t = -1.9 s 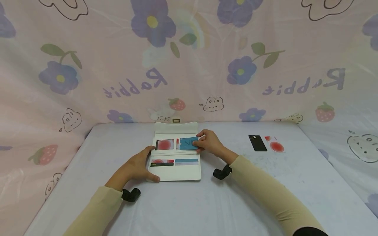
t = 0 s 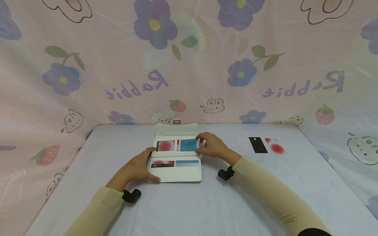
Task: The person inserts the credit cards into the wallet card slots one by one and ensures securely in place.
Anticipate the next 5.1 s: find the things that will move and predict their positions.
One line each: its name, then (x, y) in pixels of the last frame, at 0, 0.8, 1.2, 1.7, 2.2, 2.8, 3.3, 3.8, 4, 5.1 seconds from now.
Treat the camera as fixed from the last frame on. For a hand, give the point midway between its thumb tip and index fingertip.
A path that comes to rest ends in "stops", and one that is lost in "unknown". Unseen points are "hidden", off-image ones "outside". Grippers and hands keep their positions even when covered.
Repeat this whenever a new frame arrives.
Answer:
right hand: (197, 146) (190, 146) (187, 146) (185, 146) (184, 147) (184, 147) (184, 147) (186, 145) (187, 146) (208, 143)

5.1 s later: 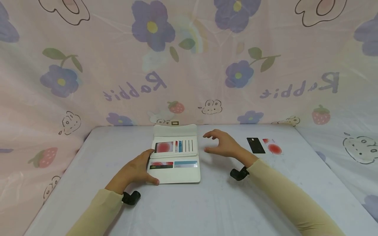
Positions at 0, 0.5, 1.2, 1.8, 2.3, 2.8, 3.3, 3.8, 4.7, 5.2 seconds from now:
right hand: (206, 144) (213, 143) (224, 142) (236, 141) (245, 142) (251, 144) stops

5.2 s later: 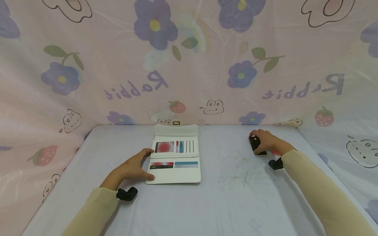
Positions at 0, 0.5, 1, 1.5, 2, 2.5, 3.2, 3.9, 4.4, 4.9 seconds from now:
black credit card: (257, 145) (260, 146) (260, 146) (255, 146) (246, 145) (234, 143) (218, 140) (206, 139) (198, 139) (194, 140)
right hand: (254, 145) (260, 139) (260, 140) (254, 140) (245, 139) (237, 135) (227, 134) (213, 134) (206, 136) (202, 138)

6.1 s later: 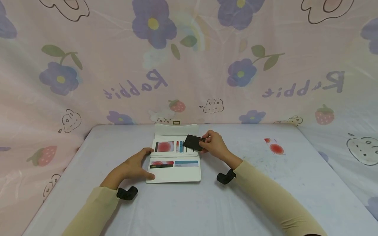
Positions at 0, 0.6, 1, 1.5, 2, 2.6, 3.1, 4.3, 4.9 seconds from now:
right hand: (203, 142) (200, 146) (200, 146) (200, 145) (198, 144) (201, 146) (203, 147) (199, 146) (195, 146)

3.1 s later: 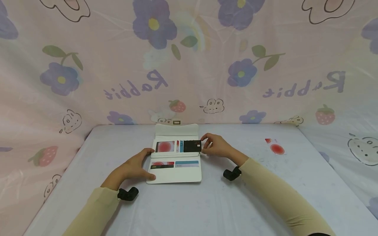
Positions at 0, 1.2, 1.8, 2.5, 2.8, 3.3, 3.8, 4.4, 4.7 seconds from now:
black credit card: (193, 146) (190, 145) (188, 146) (187, 146) stops
right hand: (203, 147) (199, 146) (196, 146) (193, 146) (191, 146) (188, 146) stops

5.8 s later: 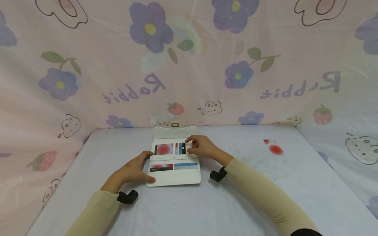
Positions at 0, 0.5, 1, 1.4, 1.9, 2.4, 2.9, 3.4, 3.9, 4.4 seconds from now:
right hand: (188, 148) (193, 147) (205, 146) (218, 144) (239, 141) (255, 140) (267, 142) (272, 146) stops

